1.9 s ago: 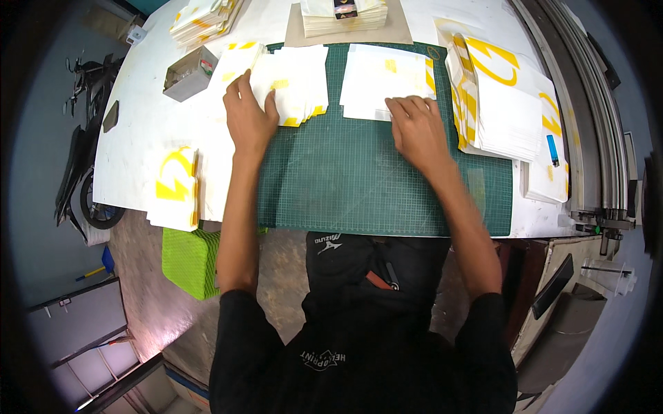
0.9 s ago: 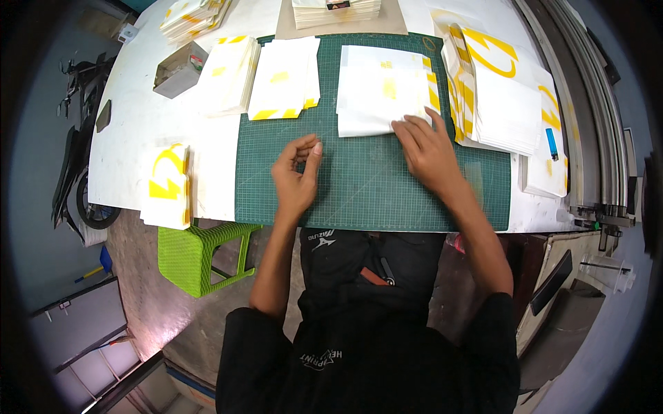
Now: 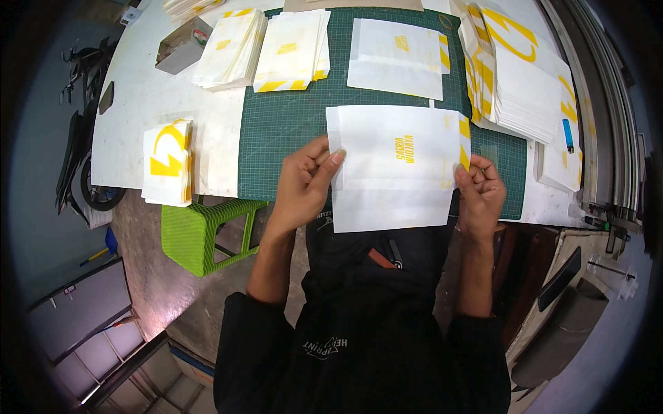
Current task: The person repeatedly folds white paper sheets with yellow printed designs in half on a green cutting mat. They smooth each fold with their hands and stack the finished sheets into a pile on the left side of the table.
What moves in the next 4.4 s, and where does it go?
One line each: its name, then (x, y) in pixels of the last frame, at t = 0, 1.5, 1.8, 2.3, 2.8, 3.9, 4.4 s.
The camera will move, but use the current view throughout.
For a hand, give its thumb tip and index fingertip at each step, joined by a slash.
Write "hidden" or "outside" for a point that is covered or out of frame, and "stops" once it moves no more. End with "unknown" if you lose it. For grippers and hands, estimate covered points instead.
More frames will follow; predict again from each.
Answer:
white paper sheet with yellow logo: (396, 168) (410, 165) (404, 165) (406, 163) (404, 182) (402, 201) (401, 181)
left hand: (342, 154)/(350, 145) (357, 181)/(358, 160) (355, 184)/(358, 161) (351, 185)/(354, 167) (344, 181)/(344, 175) (351, 197)/(345, 193) (342, 186)/(360, 176)
right hand: (456, 169)/(462, 156) (445, 189)/(446, 177) (442, 189)/(444, 177) (442, 193)/(445, 177) (444, 194)/(450, 187) (441, 208)/(448, 201) (448, 201)/(445, 194)

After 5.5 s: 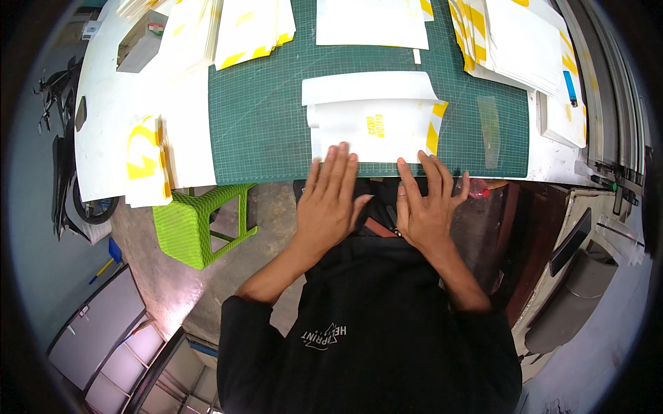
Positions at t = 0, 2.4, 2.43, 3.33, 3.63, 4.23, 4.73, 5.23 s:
white paper sheet with yellow logo: (373, 119) (374, 124) (375, 124) (372, 121) (373, 122) (373, 123) (371, 125) (377, 161)
left hand: (367, 197)/(355, 155) (334, 193)/(319, 157) (334, 193)/(323, 158) (353, 194)/(332, 159) (352, 195)/(337, 159) (339, 196)/(323, 165) (388, 195)/(383, 165) (356, 198)/(367, 185)
right hand: (401, 191)/(399, 162) (343, 196)/(333, 158) (343, 196)/(333, 158) (399, 202)/(414, 168) (406, 196)/(414, 170) (417, 163)/(449, 148) (447, 160)/(468, 150) (472, 181)/(491, 138)

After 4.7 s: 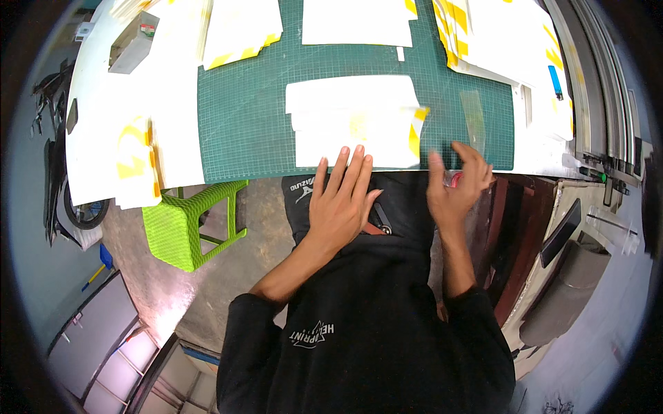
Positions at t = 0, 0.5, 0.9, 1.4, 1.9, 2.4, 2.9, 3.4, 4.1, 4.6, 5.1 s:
white paper sheet with yellow logo: (355, 122) (361, 156) (354, 171) (307, 143) (333, 140) (353, 100) (352, 102) (355, 101) (356, 126) (357, 112) (355, 110)
left hand: (374, 191)/(368, 161) (341, 193)/(351, 179) (303, 200)/(298, 190) (235, 156)/(233, 148) (274, 134)/(261, 126) (303, 101)/(302, 93) (302, 110)/(300, 97) (300, 162)/(297, 105) (310, 142)/(295, 82) (338, 143)/(344, 105) (354, 149)/(360, 110)
right hand: (432, 155)/(453, 144) (457, 173)/(475, 131) (353, 231)/(343, 119) (378, 162)/(386, 117) (403, 154)/(408, 150) (412, 104)/(403, 98) (390, 98)/(395, 95) (417, 154)/(411, 107) (402, 136)/(406, 74) (390, 157)/(405, 121) (411, 154)/(422, 112)

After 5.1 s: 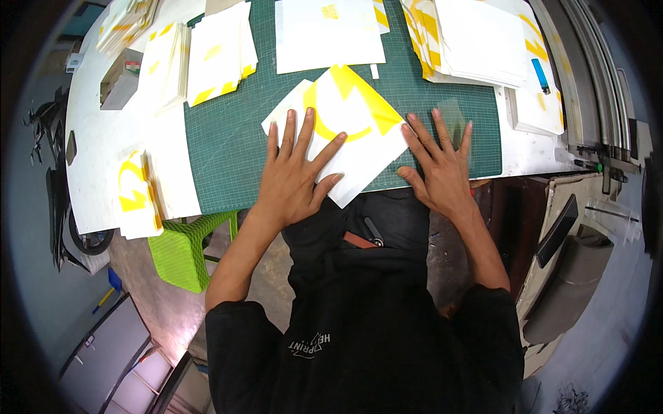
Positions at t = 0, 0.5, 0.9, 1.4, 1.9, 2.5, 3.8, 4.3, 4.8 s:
white paper sheet with yellow logo: (336, 134) (338, 133) (337, 132) (343, 158) (352, 190) (347, 188) (348, 119) stops
left hand: (338, 172)/(341, 133) (362, 181)/(364, 136) (360, 179)/(362, 136) (383, 154)/(398, 123) (377, 167)/(367, 161) (374, 171)/(360, 161) (361, 160)/(374, 128) (392, 163)/(412, 137) (396, 163)/(410, 135)
right hand: (396, 170)/(403, 127) (407, 148)/(425, 133) (400, 141)/(399, 145) (400, 159)/(402, 159) (403, 167)/(404, 167) (396, 166)/(395, 171) (403, 161)/(397, 146) (423, 171)/(425, 161) (409, 168)/(420, 157)

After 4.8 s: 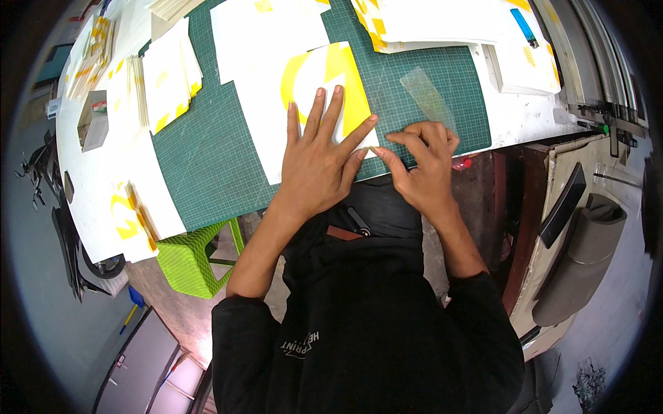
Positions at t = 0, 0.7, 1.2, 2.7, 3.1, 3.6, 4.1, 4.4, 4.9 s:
white paper sheet with yellow logo: (308, 112) (305, 113) (306, 111) (306, 127) (299, 123) (306, 128) (317, 122) (319, 126) (315, 142)
left hand: (363, 151)/(374, 117) (369, 138)/(368, 100) (356, 82)/(342, 38) (334, 107)/(330, 70) (335, 103)/(334, 62) (334, 99)/(322, 60) (303, 165)/(295, 128) (305, 163)/(297, 134) (326, 202)/(314, 168)
right hand: (379, 154)/(390, 140) (378, 152)/(389, 137) (378, 152)/(388, 136) (376, 146)/(379, 127) (360, 117)/(356, 95) (391, 165)/(396, 140) (354, 152)/(350, 117) (356, 151)/(351, 139) (362, 178)/(351, 167)

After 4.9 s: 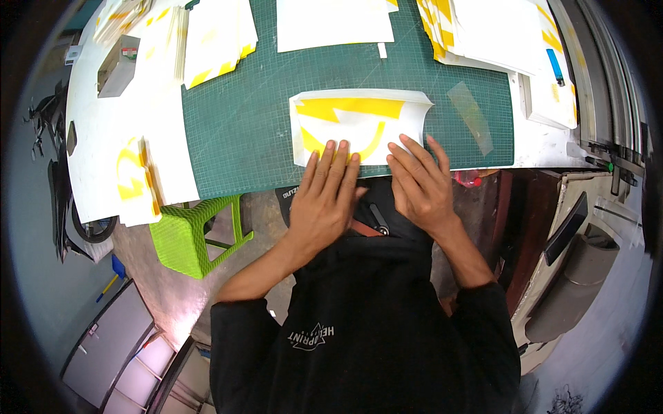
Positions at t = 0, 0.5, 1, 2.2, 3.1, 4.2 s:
left hand: (357, 191)/(355, 154) (372, 196)/(361, 154) (373, 196)/(362, 155) (368, 197)/(359, 155) (377, 201)/(363, 154) (399, 200)/(380, 145)
right hand: (396, 173)/(390, 160) (395, 178)/(390, 159) (396, 178)/(391, 160) (396, 179)/(394, 163) (398, 179)/(394, 163) (409, 178)/(422, 146)

